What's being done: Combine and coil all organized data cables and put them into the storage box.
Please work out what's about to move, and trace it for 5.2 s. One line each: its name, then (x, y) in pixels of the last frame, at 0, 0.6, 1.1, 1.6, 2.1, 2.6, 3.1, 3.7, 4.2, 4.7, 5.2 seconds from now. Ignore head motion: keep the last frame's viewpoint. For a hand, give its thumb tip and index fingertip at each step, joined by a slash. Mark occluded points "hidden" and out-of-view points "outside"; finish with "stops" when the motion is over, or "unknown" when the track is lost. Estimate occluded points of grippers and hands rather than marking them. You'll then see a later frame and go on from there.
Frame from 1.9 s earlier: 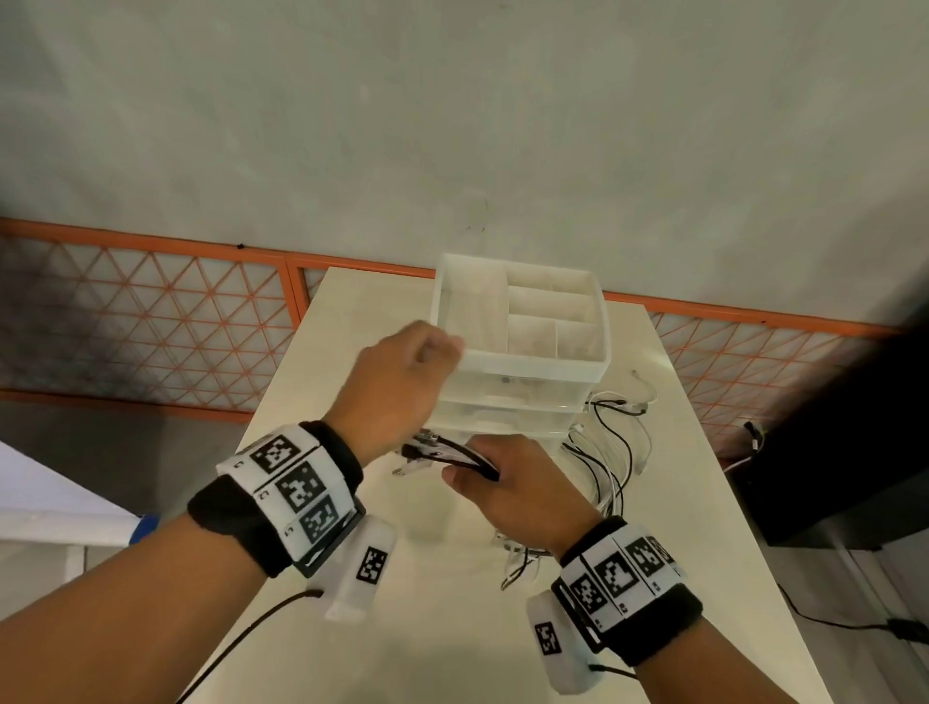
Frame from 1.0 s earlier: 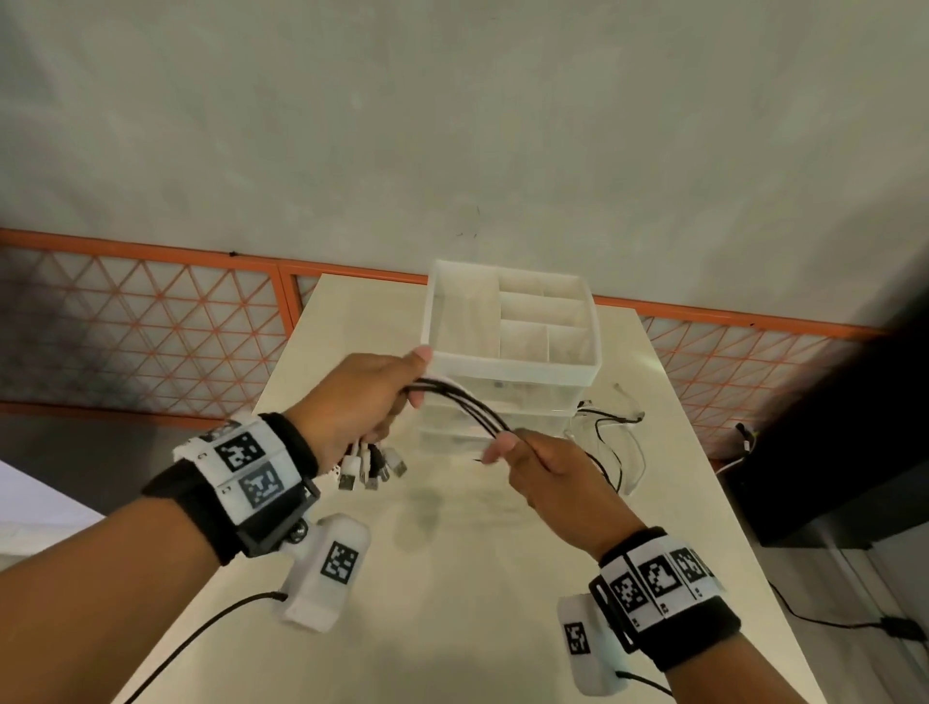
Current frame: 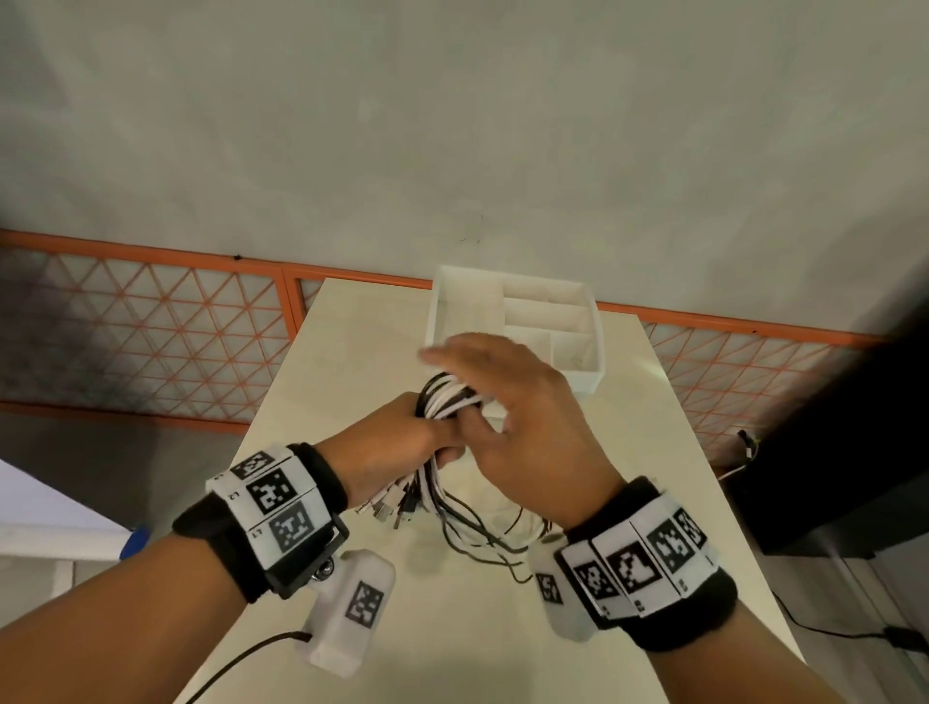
bundle of black and white data cables: (440, 443) (438, 441) (450, 434) (446, 434) (421, 383) (428, 439) (407, 407) (405, 405) (442, 440) (419, 387) (409, 389)
left hand: (475, 436)/(454, 454) (486, 444)/(456, 455) (477, 438)/(465, 457) (476, 422)/(465, 445) (465, 362)/(446, 395) (457, 418)/(443, 458) (437, 404)/(435, 422) (449, 383)/(450, 400) (473, 463)/(469, 449) (442, 376)/(452, 385) (446, 365)/(461, 367)
right hand: (471, 406)/(425, 349) (474, 387)/(433, 360) (485, 385)/(465, 377) (482, 388)/(473, 372) (404, 505)/(408, 451) (516, 436)/(534, 458) (517, 405)/(534, 437) (439, 457)/(416, 419) (474, 402)/(432, 367) (389, 486)/(424, 388) (450, 472)/(477, 498)

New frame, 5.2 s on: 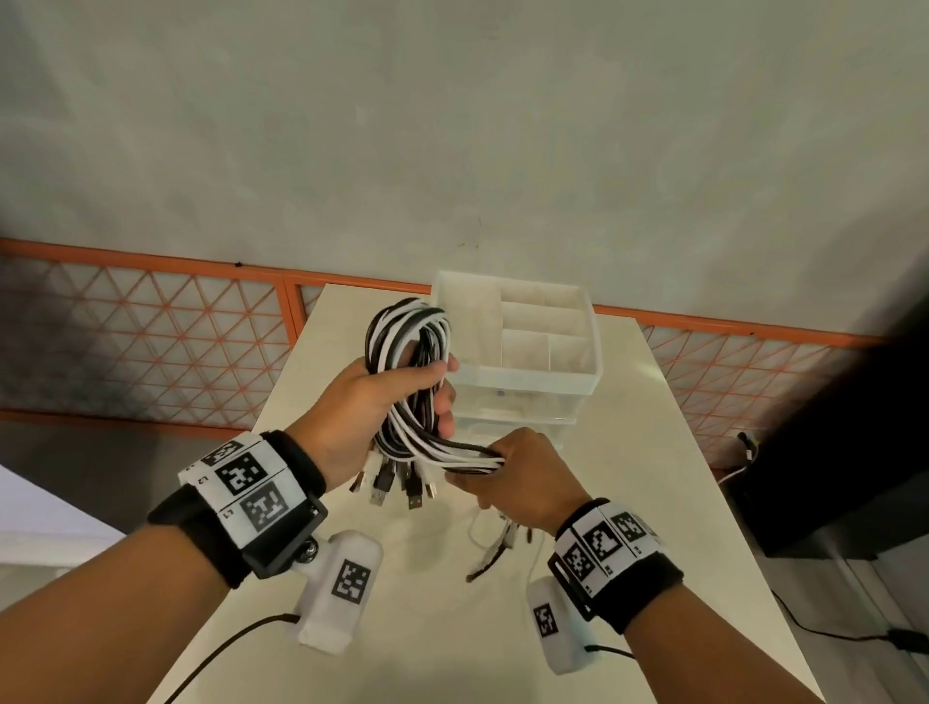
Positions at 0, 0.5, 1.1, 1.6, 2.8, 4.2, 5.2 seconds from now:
bundle of black and white data cables: (408, 392) (472, 436) (433, 405) (418, 411) (420, 410) (438, 416) (426, 414)
left hand: (444, 367)/(459, 370) (494, 465)/(474, 462) (470, 382)/(462, 413) (462, 374)/(465, 393) (452, 434)/(448, 423) (487, 409)/(494, 410) (478, 397)/(477, 395)
right hand: (449, 473)/(476, 498) (510, 436)/(518, 449) (500, 375)/(502, 409) (443, 436)/(433, 396) (481, 440)/(467, 437) (493, 364)/(482, 387) (457, 428)/(453, 424)

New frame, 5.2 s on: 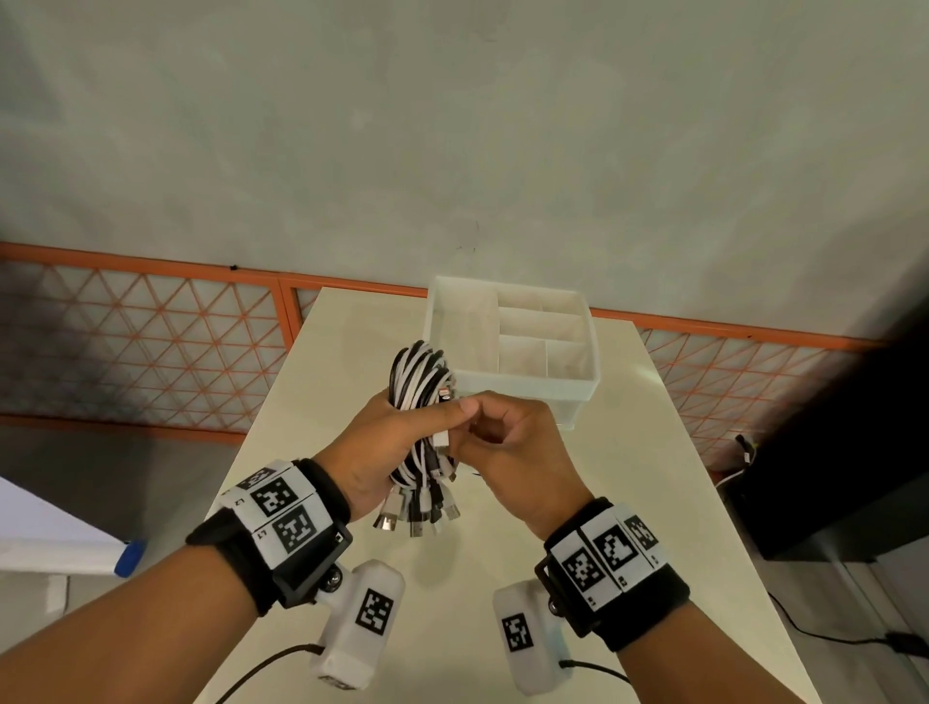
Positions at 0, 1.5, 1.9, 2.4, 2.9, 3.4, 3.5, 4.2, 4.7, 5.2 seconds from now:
bundle of black and white data cables: (421, 424) (449, 452) (448, 459) (434, 453) (433, 456) (489, 475) (500, 469) (524, 469) (522, 441) (490, 443)
clear plastic storage box drawer: (539, 464) (539, 464) (539, 464) (539, 464) (539, 464) (539, 464) (539, 464) (539, 464) (481, 458) (473, 474)
left hand: (473, 407)/(473, 404) (457, 439)/(448, 401) (468, 463)/(454, 409) (436, 467)/(428, 431) (430, 464)/(441, 461) (451, 470)/(446, 482) (459, 460)/(460, 464) (483, 454)/(490, 480) (443, 471)/(458, 457) (433, 489)/(447, 470)
right hand: (452, 437)/(448, 434) (413, 502)/(424, 420) (422, 509)/(434, 421) (412, 516)/(437, 424) (436, 505)/(445, 427) (488, 515)/(497, 444) (497, 507)/(509, 439) (525, 512)/(531, 440) (521, 487)/(528, 415) (501, 487)/(489, 414)

